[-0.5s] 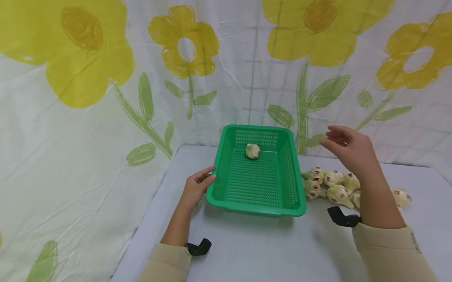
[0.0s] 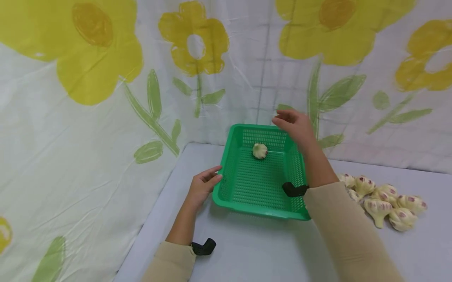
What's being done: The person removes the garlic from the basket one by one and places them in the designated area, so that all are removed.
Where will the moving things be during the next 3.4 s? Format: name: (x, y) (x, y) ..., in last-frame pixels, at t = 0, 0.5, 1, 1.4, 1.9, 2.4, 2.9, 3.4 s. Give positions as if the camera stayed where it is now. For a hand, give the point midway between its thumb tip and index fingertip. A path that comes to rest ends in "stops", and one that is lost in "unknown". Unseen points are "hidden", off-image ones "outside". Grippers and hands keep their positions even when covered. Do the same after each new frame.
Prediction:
cream garlic bulb: (260, 151) (260, 151) (260, 151) (257, 154) (256, 155) (255, 154) (253, 151) (251, 145)
right hand: (271, 115) (256, 133) (254, 144) (251, 152) (250, 154) (250, 155) (248, 151) (247, 145)

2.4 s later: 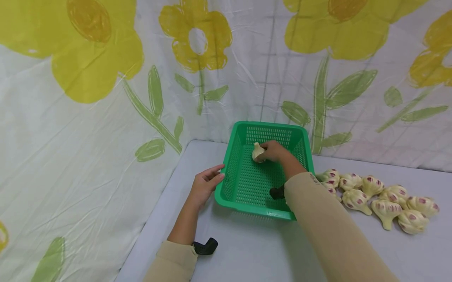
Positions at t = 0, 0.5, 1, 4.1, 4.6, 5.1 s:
cream garlic bulb: (258, 153) (257, 150) (255, 144) (445, 226) hidden hidden
right hand: (253, 153) (252, 149) (250, 143) (443, 226) unknown

